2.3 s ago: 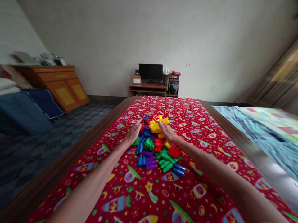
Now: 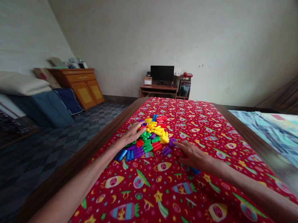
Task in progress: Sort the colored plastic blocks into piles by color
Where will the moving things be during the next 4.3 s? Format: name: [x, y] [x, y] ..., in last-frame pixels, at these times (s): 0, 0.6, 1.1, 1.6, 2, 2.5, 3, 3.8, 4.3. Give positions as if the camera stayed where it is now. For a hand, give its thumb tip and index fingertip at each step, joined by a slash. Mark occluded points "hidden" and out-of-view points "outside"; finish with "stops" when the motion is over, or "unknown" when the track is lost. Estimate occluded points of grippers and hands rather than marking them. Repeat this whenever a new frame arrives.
pile of colored plastic blocks: [147, 139] [147, 140] [146, 147] [151, 147] [151, 147] [154, 135] [151, 138] [147, 142] [155, 143]
left hand: [145, 129]/[144, 124] [149, 118]/[148, 114] [151, 115]/[153, 112] [146, 150]/[147, 131] [131, 178]/[130, 143] [150, 129]/[145, 115] unknown
right hand: [180, 159]/[173, 144] [165, 118]/[163, 116] [156, 115]/[152, 115] [157, 136]/[155, 128] [189, 178]/[178, 152] [175, 131]/[172, 125] [193, 128]/[190, 128] [203, 125]/[198, 123] [215, 137]/[210, 136]

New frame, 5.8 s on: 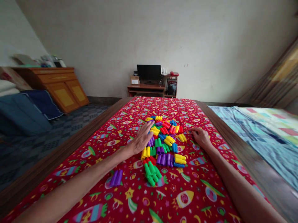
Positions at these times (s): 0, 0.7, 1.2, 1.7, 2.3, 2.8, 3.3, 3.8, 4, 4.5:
pile of colored plastic blocks: [163, 144] [165, 136] [163, 132] [161, 133] [153, 138] [154, 139] stops
blue plastic block: hidden hidden hidden hidden hidden [167, 125] [171, 125] [195, 116] [203, 117] [203, 117]
left hand: [153, 134]/[155, 125] [165, 156]/[171, 147] [185, 164]/[191, 161] [151, 124]/[155, 119] [135, 117]/[142, 117] [145, 119]/[150, 120] [155, 117]/[157, 120] [143, 116]/[147, 118] [142, 117]/[144, 118] [143, 119]/[145, 119]
right hand: [193, 132]/[189, 131] [193, 132]/[188, 132] [193, 130]/[188, 130] [178, 119]/[174, 120] [160, 114]/[158, 116] [173, 121]/[169, 120] [170, 127]/[167, 123] [194, 119]/[195, 116] [202, 119]/[203, 120] [179, 121]/[177, 122]

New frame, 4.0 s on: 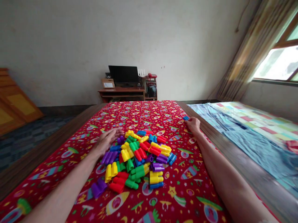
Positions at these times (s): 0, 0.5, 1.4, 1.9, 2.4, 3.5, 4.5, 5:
blue plastic block: [153, 139] [153, 139] [183, 120] stops
red plastic block: hidden [162, 140] [162, 140] [162, 140] [162, 140] [170, 123] [168, 122] [166, 121]
red plastic block: hidden hidden hidden hidden [153, 133] [153, 133] [163, 124] [163, 125]
left hand: [117, 130]/[120, 130] [120, 133]/[122, 131] stops
right hand: [185, 121]/[186, 122] [163, 127]/[161, 128] [180, 121]/[182, 115] [144, 138]/[136, 136] [178, 122]/[177, 120] [169, 122]/[168, 124] [163, 126]/[160, 125] unknown

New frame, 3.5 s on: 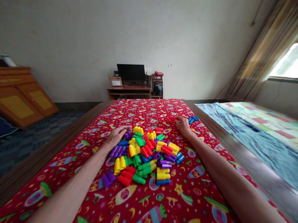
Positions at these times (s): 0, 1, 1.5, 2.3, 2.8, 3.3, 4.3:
red plastic block: [159, 131] [169, 122] stops
yellow plastic block: [160, 146] [160, 146] [160, 146] [161, 129] [177, 138] stops
yellow plastic block: [151, 135] [151, 135] [151, 135] [151, 135] [151, 135] [150, 132] [164, 132]
right hand: [175, 120]/[174, 122] [169, 123]/[166, 123] unknown

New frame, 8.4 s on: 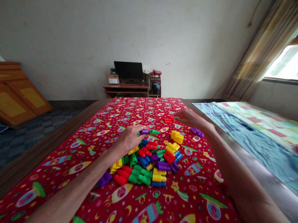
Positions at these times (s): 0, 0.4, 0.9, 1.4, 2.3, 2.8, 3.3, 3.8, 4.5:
purple plastic block: [144, 131] [142, 128] [149, 128] [193, 131] stops
red plastic block: hidden hidden hidden [145, 133] [145, 133] [148, 130] [167, 116] stops
green plastic block: hidden hidden [156, 140] [156, 140] [156, 140] [156, 140] [156, 140] [155, 140] [158, 122]
left hand: [147, 134]/[148, 133] [147, 130]/[142, 133] [150, 137]/[147, 134] [138, 130]/[138, 129] [131, 131]/[136, 129] [129, 130]/[132, 130] stops
right hand: [175, 121]/[175, 124] [155, 135]/[151, 136] [153, 130]/[153, 130] [194, 128]/[194, 125] [153, 134]/[151, 132] [153, 130]/[149, 130] [172, 114]/[169, 115] [156, 144]/[151, 142] [160, 124]/[158, 126]

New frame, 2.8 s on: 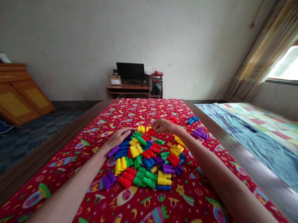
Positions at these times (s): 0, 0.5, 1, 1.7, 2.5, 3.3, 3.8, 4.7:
red plastic block: [151, 131] [170, 118] stops
green plastic block: [159, 142] [159, 142] [158, 142] [162, 124] [202, 151] [207, 160] stops
green plastic block: hidden hidden hidden hidden hidden hidden [150, 151] [204, 153]
yellow plastic block: hidden [176, 150] [176, 150] [176, 150] [176, 150] [157, 159] [162, 159] [176, 159]
right hand: [157, 132]/[152, 131] [175, 116]/[172, 116] [160, 146]/[154, 144] [163, 126]/[161, 127] [202, 152]/[201, 154] [156, 166]/[150, 154] [153, 153]/[154, 152] [208, 151]/[204, 149]

